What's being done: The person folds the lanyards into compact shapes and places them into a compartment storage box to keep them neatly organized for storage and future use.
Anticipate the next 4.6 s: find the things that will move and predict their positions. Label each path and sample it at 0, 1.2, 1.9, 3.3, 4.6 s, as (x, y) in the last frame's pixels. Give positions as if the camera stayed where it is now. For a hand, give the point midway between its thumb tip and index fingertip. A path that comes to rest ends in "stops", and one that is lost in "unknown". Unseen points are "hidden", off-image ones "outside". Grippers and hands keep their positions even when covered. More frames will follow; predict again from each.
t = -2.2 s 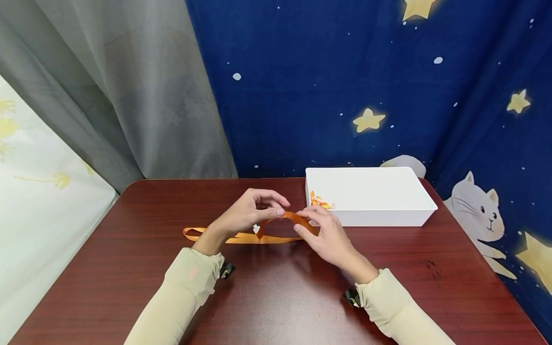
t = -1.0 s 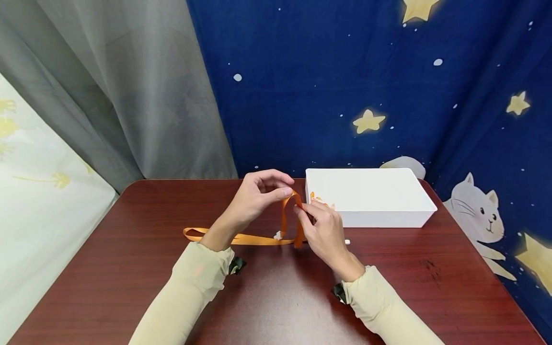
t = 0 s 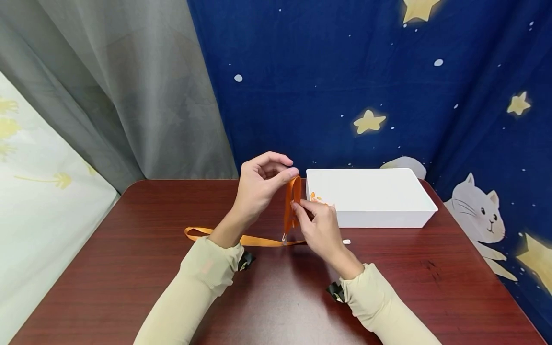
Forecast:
right hand: (288, 209) (285, 216) (283, 214) (277, 221) (280, 222)

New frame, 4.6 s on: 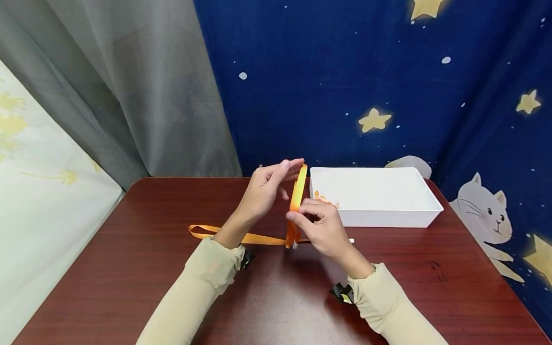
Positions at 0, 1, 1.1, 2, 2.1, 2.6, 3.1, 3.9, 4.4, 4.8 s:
orange lanyard with white clip: (296, 204) (304, 210) (303, 211) (315, 202) (316, 202) (318, 203) (318, 200) (319, 199) (314, 189) (312, 186)
left hand: (292, 162) (296, 181) (299, 184) (303, 205) (305, 211) (316, 219) (313, 214) (312, 212) (306, 212) (303, 205)
right hand: (284, 220) (295, 209) (296, 208) (311, 190) (312, 189) (315, 181) (318, 178) (320, 177) (328, 168) (331, 165)

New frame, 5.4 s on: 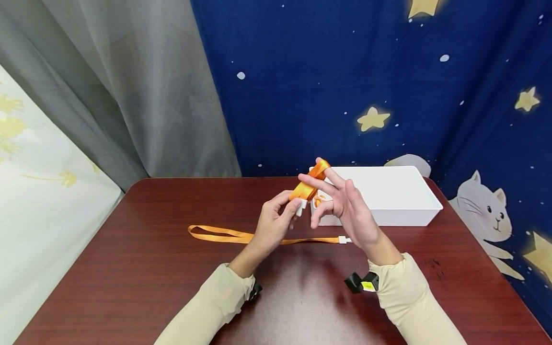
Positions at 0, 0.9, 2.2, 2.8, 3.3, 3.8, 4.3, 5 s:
orange lanyard with white clip: (310, 184) (306, 190) (303, 198) (301, 204) (301, 207) (302, 208) (300, 207) (296, 208)
left hand: (298, 201) (297, 201) (294, 202) (290, 205) (295, 206) (298, 208) (298, 210) (292, 211)
right hand: (326, 168) (306, 190) (292, 219) (292, 230) (296, 235) (297, 237) (290, 233) (294, 226)

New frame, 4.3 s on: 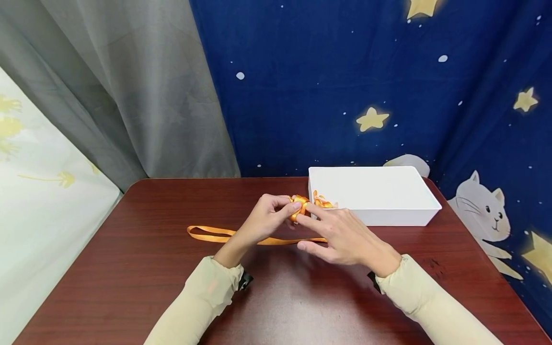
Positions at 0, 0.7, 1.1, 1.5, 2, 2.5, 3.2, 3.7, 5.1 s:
orange lanyard with white clip: (299, 207) (295, 208) (293, 203) (290, 199) (295, 196) (305, 195) (325, 192) (341, 191) (350, 198)
left hand: (298, 210) (292, 211) (290, 205) (287, 198) (292, 195) (300, 196) (321, 191) (335, 191) (346, 196)
right hand: (289, 233) (294, 226) (298, 218) (305, 211) (342, 188) (366, 194) (366, 195) (365, 198) (364, 199)

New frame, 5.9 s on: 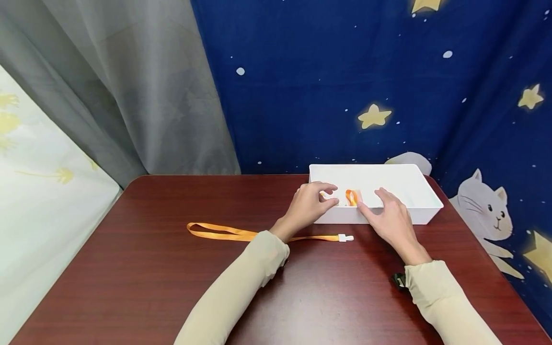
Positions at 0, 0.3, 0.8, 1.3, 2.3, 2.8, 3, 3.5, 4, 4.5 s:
orange lanyard with white clip: (254, 236) (254, 236) (254, 236) (254, 236) (254, 236) (254, 236) (274, 244) (272, 241) (270, 229) (277, 221)
left hand: (334, 196) (327, 201) (301, 196) (285, 209) (273, 238) (273, 241) (272, 243) (266, 243) (266, 228) (274, 216)
right hand: (364, 197) (363, 197) (351, 197) (308, 221) (298, 236) (300, 239) (301, 242) (301, 236) (297, 226) (303, 215)

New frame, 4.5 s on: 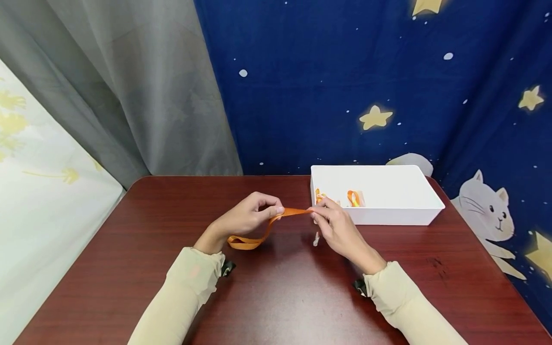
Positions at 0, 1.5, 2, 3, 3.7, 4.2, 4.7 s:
orange lanyard with white clip: (282, 213) (285, 201) (285, 201) (288, 198) (289, 200) (285, 208) (283, 208)
left hand: (276, 216) (287, 182) (288, 177) (290, 172) (294, 174) (288, 171) (280, 167)
right hand: (305, 215) (287, 216) (287, 218) (282, 210) (279, 212) (278, 217) (276, 224)

